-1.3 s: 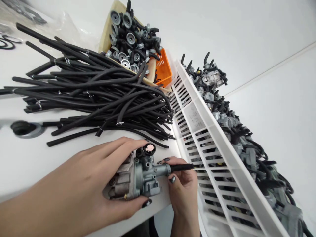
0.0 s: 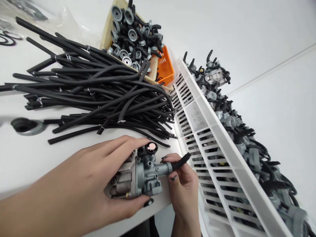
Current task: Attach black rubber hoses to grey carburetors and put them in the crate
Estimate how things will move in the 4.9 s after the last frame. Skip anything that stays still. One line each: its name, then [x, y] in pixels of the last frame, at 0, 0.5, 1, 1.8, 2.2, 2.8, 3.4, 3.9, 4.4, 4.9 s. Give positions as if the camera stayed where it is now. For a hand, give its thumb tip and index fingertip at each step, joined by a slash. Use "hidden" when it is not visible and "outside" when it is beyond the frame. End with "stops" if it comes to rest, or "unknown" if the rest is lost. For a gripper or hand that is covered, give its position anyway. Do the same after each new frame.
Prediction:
grey cap with black rubber elbow: [178, 164] [174, 159] [174, 159] [175, 162] [175, 161] [174, 161] [174, 164] stops
left hand: [137, 175]/[151, 147] [140, 174]/[151, 143] [140, 175]/[148, 145] [139, 182]/[148, 145] [137, 180]/[147, 145] [139, 180]/[148, 144] [138, 178]/[148, 144] stops
right hand: [171, 171]/[163, 160] [166, 158]/[168, 157] [170, 162]/[183, 154] [177, 165]/[182, 155] [175, 162]/[179, 153] [175, 161]/[178, 154] [175, 163]/[177, 158] [178, 162]/[182, 157] [180, 163]/[185, 169] [184, 166]/[185, 167]

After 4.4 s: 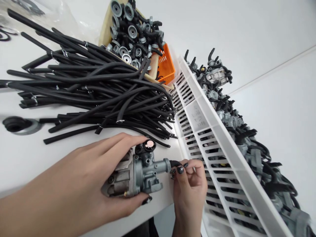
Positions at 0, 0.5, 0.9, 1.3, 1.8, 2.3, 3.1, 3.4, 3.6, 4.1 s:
left hand: [137, 179]/[147, 144] [137, 178]/[148, 143] [132, 184]/[149, 143] [135, 184]/[149, 144] [138, 178]/[147, 144] stops
right hand: [180, 164]/[185, 169] [184, 167]/[186, 167] [187, 172]/[186, 168] [187, 172]/[188, 168] [188, 171]/[189, 168] [189, 171]/[188, 169] [188, 173]/[191, 169] [186, 170]/[189, 167] [186, 169]/[188, 167] [186, 167]/[190, 161]

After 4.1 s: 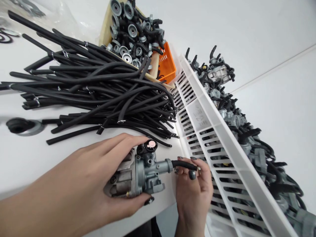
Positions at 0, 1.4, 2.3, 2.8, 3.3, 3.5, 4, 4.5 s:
grey carburetor: [139, 174] [138, 175] [143, 175] [144, 178] [144, 178] [145, 180] [144, 185] [132, 180]
grey cap with black rubber elbow: [181, 165] [174, 162] [175, 162] [175, 161] [175, 160] [174, 161] [175, 171] [168, 171]
left hand: [140, 179]/[149, 145] [137, 184]/[149, 143] [136, 199]/[150, 147] [138, 190]/[150, 150] [137, 188]/[151, 150] [138, 189]/[153, 152] [136, 195]/[155, 157] [125, 196]/[150, 150]
right hand: [187, 167]/[192, 161] [178, 163]/[181, 156] unknown

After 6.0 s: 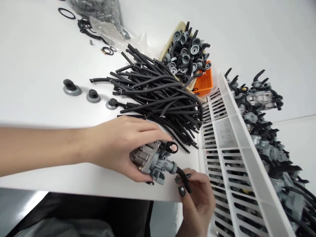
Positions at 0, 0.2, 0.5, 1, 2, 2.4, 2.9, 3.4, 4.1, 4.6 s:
right hand: [181, 182]/[187, 180] [181, 183]/[186, 177] [185, 183]/[184, 175] [188, 165]/[187, 163] [176, 172]/[175, 188] [169, 175]/[169, 167] [169, 177]/[171, 167] [171, 174]/[180, 161] [173, 172]/[171, 169] [173, 173]/[172, 167]

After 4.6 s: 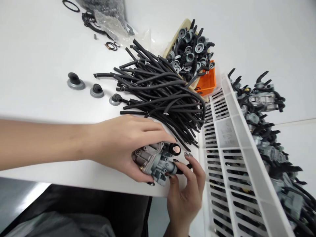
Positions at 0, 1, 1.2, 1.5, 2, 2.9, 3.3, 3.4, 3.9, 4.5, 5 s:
grey carburetor: [155, 162] [155, 162] [155, 162] [155, 161] [155, 159] [156, 141] [154, 135] [154, 133] [147, 138] [147, 136] [150, 137]
grey cap with black rubber elbow: [180, 170] [181, 171] [180, 171] [178, 174] [181, 177] [198, 131] [196, 123] [194, 120] [187, 112] [170, 114] [169, 111]
left hand: [153, 173]/[175, 146] [154, 175]/[176, 146] [153, 173]/[176, 146] [153, 173]/[176, 147] [152, 172]/[176, 142] [156, 148]/[167, 122] [154, 151]/[165, 118] [158, 149]/[166, 117] [162, 128]/[162, 117] [162, 126]/[161, 115] [163, 125]/[161, 112]
right hand: [174, 170]/[173, 164] [172, 172]/[184, 163] [172, 172]/[185, 162] [171, 175]/[185, 163] [175, 182]/[180, 176] [191, 125]/[187, 125] [189, 117]/[182, 118] [188, 114]/[180, 114] [190, 104]/[178, 107] [201, 145]/[190, 138] [138, 158]/[177, 130]

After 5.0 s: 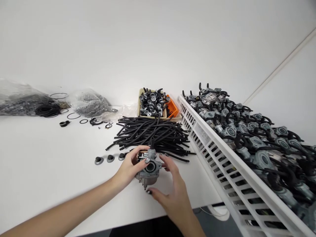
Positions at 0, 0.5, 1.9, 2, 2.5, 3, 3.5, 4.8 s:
grey carburetor: [149, 169] [154, 167] [143, 182] [144, 181] [143, 177] [141, 169] stops
grey cap with black rubber elbow: [152, 147] [156, 142] [147, 156] [148, 155] [146, 152] [143, 147] stops
black rubber hose: hidden hidden [166, 109] [191, 100] [201, 162] [215, 153] [217, 175] [182, 193]
left hand: [150, 159]/[150, 149] [137, 152]/[147, 141] [138, 152]/[157, 162] [138, 152]/[157, 162] [138, 150]/[154, 157] [137, 148]/[150, 150] [137, 148]/[150, 150] [135, 148]/[145, 149]
right hand: [149, 187]/[161, 156] [147, 179]/[163, 155] [166, 113]/[166, 100] [186, 108]/[192, 97] [196, 144]/[196, 128] [195, 149]/[256, 155] [194, 159]/[191, 153] [164, 192]/[157, 183]

